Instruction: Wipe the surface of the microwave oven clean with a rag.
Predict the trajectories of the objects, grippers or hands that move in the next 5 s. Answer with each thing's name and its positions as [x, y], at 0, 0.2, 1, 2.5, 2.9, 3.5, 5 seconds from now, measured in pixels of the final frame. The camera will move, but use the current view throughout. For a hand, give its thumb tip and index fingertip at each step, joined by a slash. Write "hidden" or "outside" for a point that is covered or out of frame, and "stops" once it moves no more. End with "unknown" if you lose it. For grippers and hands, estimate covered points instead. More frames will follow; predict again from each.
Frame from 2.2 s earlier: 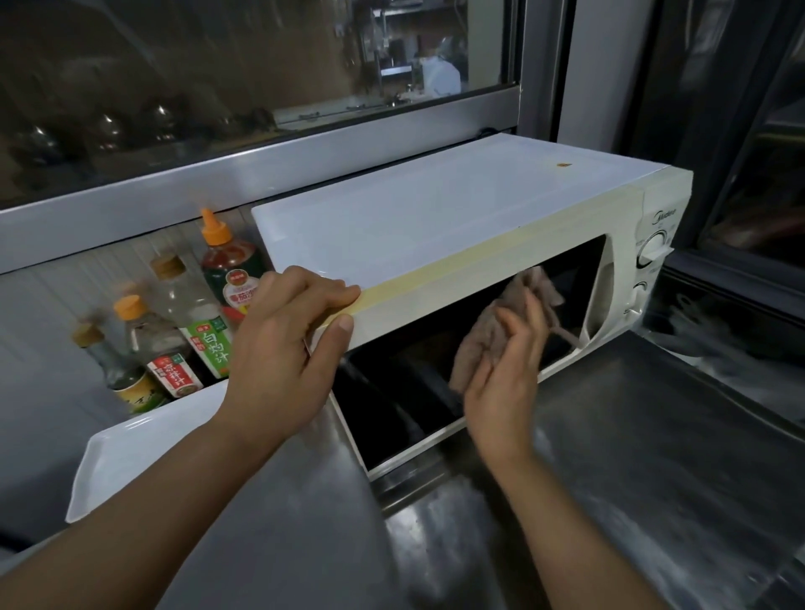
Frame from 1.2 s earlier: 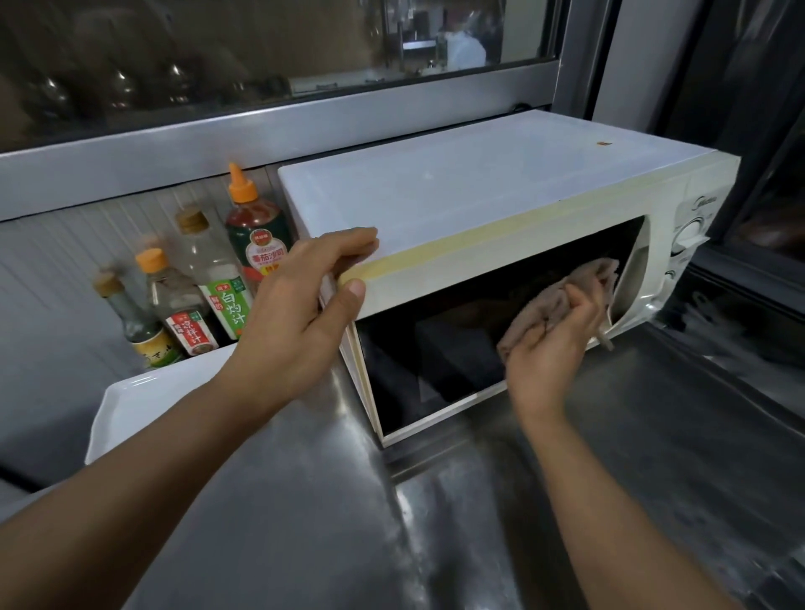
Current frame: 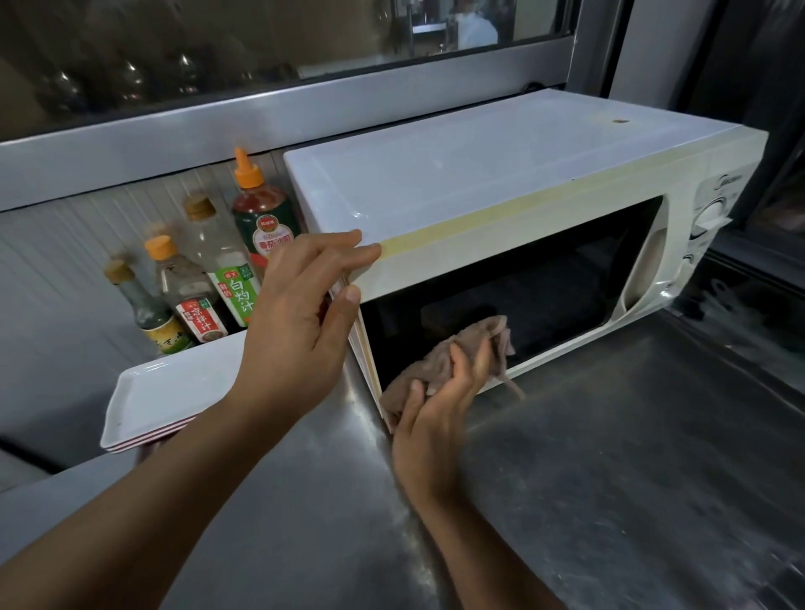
brown cloth rag: [447, 361] [550, 318] [545, 335] [574, 352] [479, 395] [371, 455] [441, 399]
left hand: [350, 280]/[373, 245] [349, 278]/[372, 243] [348, 281]/[370, 243] [345, 282]/[365, 245] [348, 281]/[368, 246] [350, 281]/[374, 247] [322, 292]/[332, 202]
right hand: [419, 371]/[449, 332] [540, 320]/[564, 295] [534, 347]/[568, 315] [581, 346]/[588, 331] [482, 396]/[489, 375] [377, 443]/[384, 419] [446, 399]/[446, 348]

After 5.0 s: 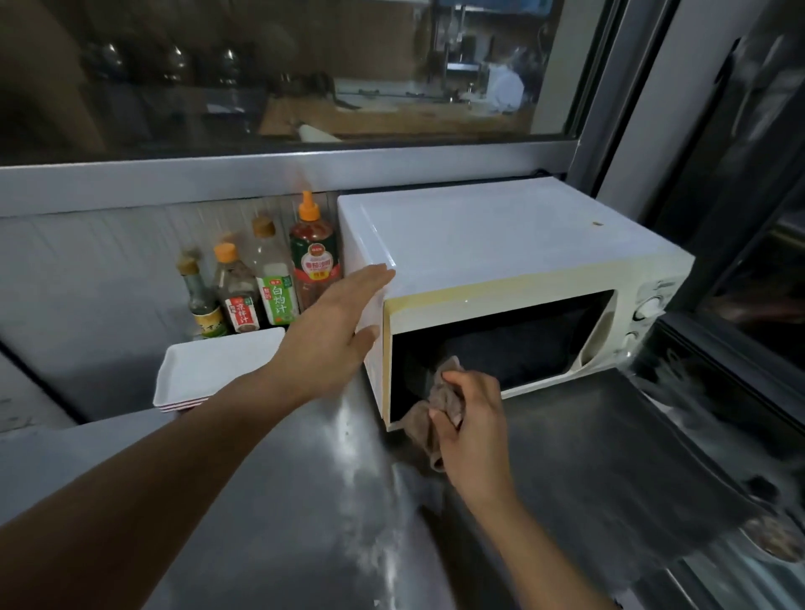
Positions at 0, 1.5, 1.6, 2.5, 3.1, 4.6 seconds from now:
brown cloth rag: [436, 409] hidden [382, 287] [381, 337] [360, 301] [352, 277]
left hand: [374, 324]/[390, 267] [269, 293]/[299, 255] [285, 290]/[315, 252] [331, 254]/[361, 219] [334, 220]/[361, 207] [310, 247]/[347, 208]

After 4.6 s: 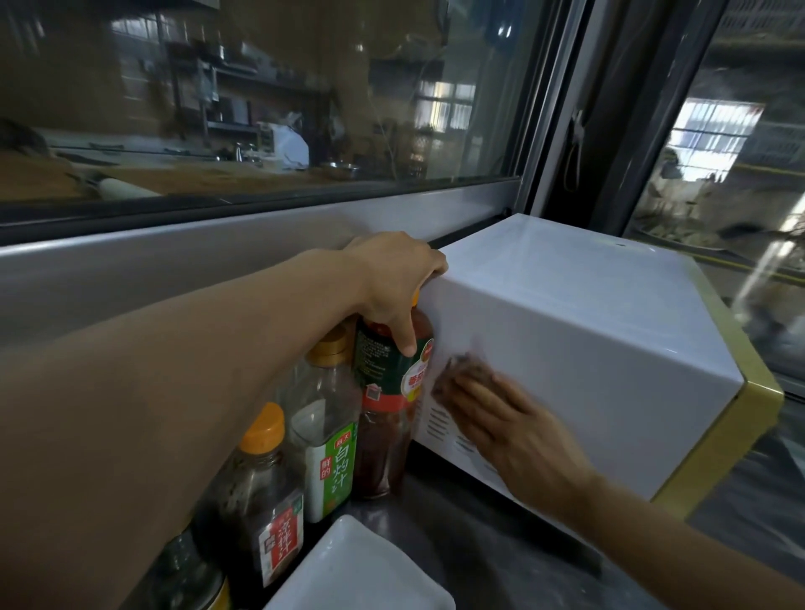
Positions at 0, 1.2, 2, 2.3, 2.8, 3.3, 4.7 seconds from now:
brown cloth rag: [463, 374] [529, 403] [678, 430] [638, 511] [547, 450] [547, 442] [450, 438]
left hand: [410, 351]/[431, 275] [453, 391]/[495, 267] [459, 390]/[487, 268] [458, 386]/[485, 269] [444, 372]/[485, 269] [444, 363]/[486, 267] [448, 366]/[484, 266]
right hand: [480, 434]/[444, 388] [552, 463]/[517, 412] [673, 483]/[667, 424] [672, 553]/[631, 489] [545, 502]/[524, 449] [552, 495]/[522, 443] [491, 494]/[461, 471]

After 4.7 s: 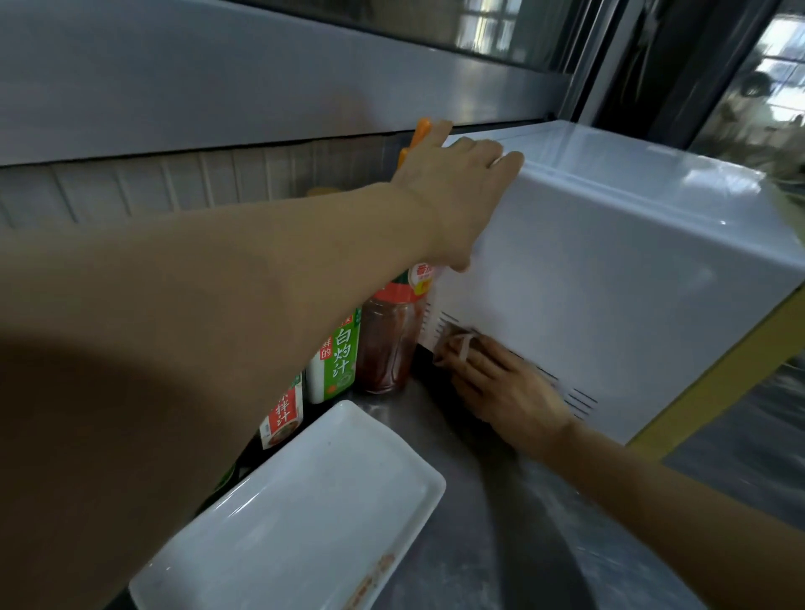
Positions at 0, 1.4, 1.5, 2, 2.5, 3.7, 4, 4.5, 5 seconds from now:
brown cloth rag: [458, 345] [700, 470] [757, 480] [785, 303] [685, 414] [619, 470] [632, 495] [795, 470] outside
left hand: [461, 258]/[514, 143] [495, 277]/[527, 142] [528, 283]/[565, 145] [607, 318]/[690, 195] [605, 317]/[693, 195] [599, 317]/[676, 200] [595, 316]/[672, 198] [631, 323]/[684, 183] outside
right hand: [494, 400]/[465, 377] [690, 554]/[666, 488] [734, 506]/[744, 436] outside [696, 403]/[747, 425] [618, 461]/[663, 460] [647, 469]/[669, 471] [787, 445]/[803, 425] outside

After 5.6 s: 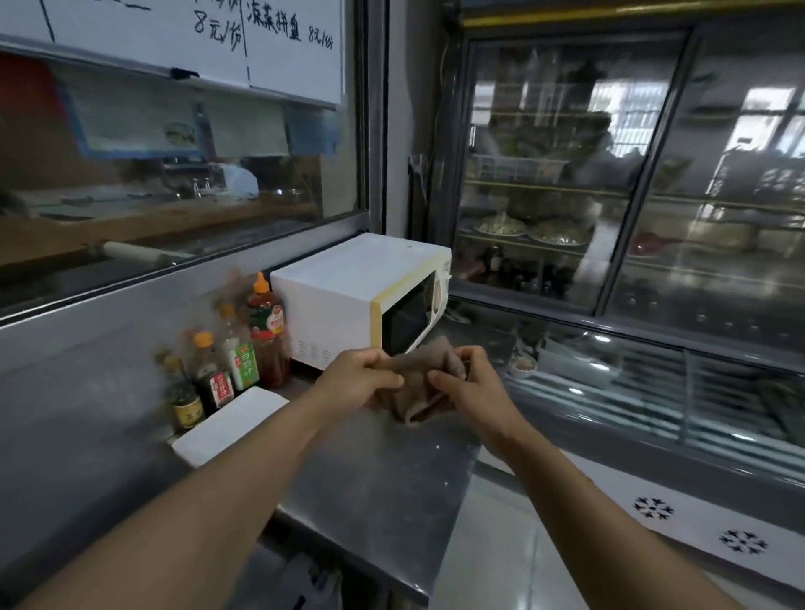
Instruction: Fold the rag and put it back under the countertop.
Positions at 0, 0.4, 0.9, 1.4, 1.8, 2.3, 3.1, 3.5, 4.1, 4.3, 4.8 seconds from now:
brown cloth rag: [421, 380] [527, 375] [713, 364] [652, 342] [589, 316] [556, 324] [565, 372] [548, 409] [502, 461] [483, 472] [457, 478]
left hand: [400, 377]/[401, 376] [504, 340]/[526, 346] [658, 315]/[693, 316] [614, 321]/[600, 315] [558, 330]/[554, 315] [533, 343]/[527, 329] [550, 400]/[536, 390] [531, 435]/[520, 427] [484, 483]/[479, 479] [466, 488]/[460, 486] [444, 492]/[435, 486]
right hand: [431, 377]/[445, 363] [565, 409]/[551, 399] [742, 407]/[706, 387] [676, 352]/[665, 338] [607, 322]/[601, 309] [561, 327]/[553, 319] [560, 375]/[548, 370] [545, 410]/[532, 407] [498, 455]/[488, 453] [477, 464]/[472, 462] [454, 468]/[446, 465]

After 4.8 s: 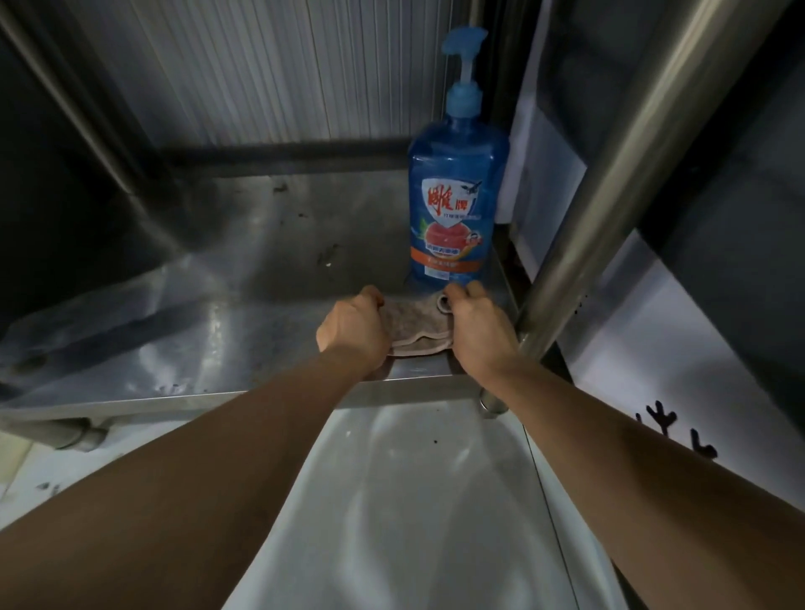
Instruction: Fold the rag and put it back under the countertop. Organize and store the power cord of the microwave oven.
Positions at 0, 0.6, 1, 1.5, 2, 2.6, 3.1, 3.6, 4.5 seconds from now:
brown cloth rag: [416, 325] [410, 318] outside outside outside outside hidden hidden hidden
left hand: [375, 326]/[378, 301] [373, 354]/[357, 301] [313, 317]/[327, 208] unknown
right hand: [457, 315]/[446, 294] [460, 365]/[451, 312] [632, 319]/[541, 213] unknown

